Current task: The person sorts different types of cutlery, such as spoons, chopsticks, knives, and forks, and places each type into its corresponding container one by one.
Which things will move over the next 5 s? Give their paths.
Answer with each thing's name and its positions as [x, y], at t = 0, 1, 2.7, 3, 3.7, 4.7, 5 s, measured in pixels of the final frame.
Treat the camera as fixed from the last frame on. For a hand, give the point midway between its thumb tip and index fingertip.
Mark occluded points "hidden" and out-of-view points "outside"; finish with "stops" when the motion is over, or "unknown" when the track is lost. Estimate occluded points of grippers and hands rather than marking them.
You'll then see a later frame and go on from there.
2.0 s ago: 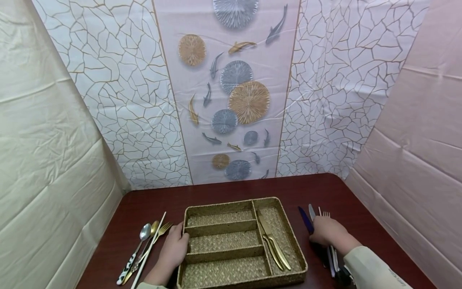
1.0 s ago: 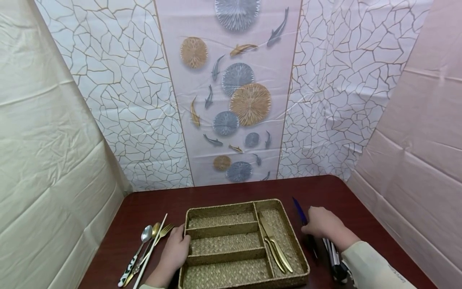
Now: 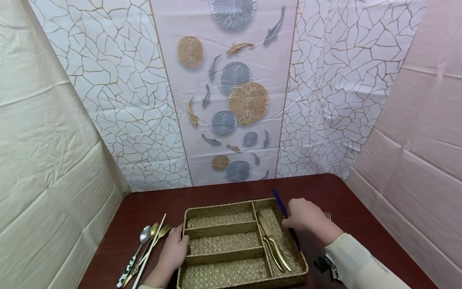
dark purple knife: [286, 217] [276, 229] hidden [274, 235] [274, 235] [277, 238] [277, 238]
right hand: [294, 220] [285, 233] unknown

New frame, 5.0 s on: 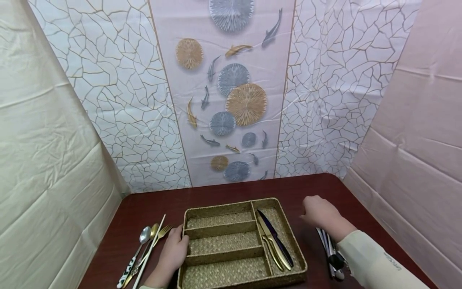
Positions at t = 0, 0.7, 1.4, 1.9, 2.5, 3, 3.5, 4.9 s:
silver knife: [321, 237] [319, 234] [316, 232] [315, 232] [303, 226] [299, 222] [296, 218] [276, 232]
right hand: [307, 215] [321, 227] [322, 230] [322, 234] [308, 231] [305, 226] [303, 222] [283, 235]

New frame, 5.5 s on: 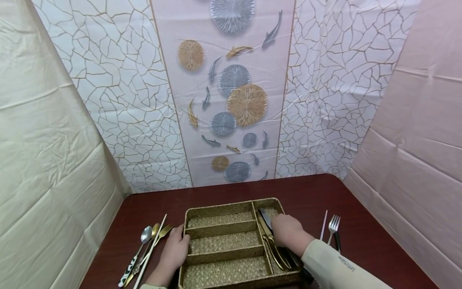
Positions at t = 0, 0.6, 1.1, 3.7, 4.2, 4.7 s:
lilac chopstick: [323, 233] [323, 233] [323, 233] [316, 235] [309, 221] [297, 212]
right hand: [282, 235] [282, 234] [291, 219] [318, 230] [314, 221] [300, 213]

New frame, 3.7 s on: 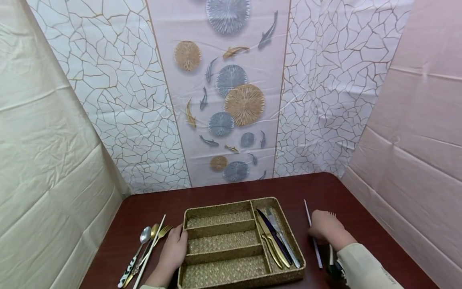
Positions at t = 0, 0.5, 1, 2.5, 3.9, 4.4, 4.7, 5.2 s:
lilac chopstick: [313, 233] [306, 219] [294, 210] [223, 249] [221, 276] [222, 279] stops
right hand: [316, 228] [312, 220] [298, 211] [234, 251] [238, 267] [241, 266] [242, 267] [247, 259]

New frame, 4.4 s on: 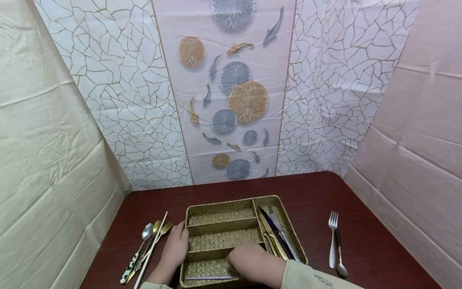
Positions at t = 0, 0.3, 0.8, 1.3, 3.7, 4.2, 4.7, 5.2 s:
small black-handled spoon: [340, 252] [340, 252] [340, 252] [340, 252] [336, 253] [317, 239] [311, 228] [310, 213]
right hand: [243, 264] [245, 265] [250, 257] [271, 232] [337, 228] [329, 223] [327, 215] [326, 204]

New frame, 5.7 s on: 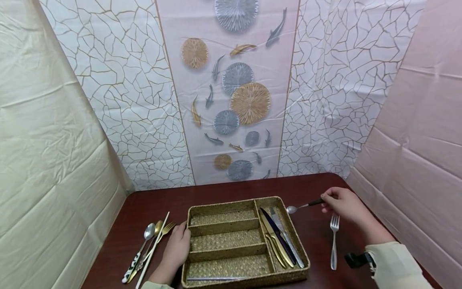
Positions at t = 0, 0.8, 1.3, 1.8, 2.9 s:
small black-handled spoon: [308, 205] [293, 200] [269, 211] [244, 224] [226, 236]
right hand: [325, 197] [311, 194] [286, 203] [261, 216] [245, 229]

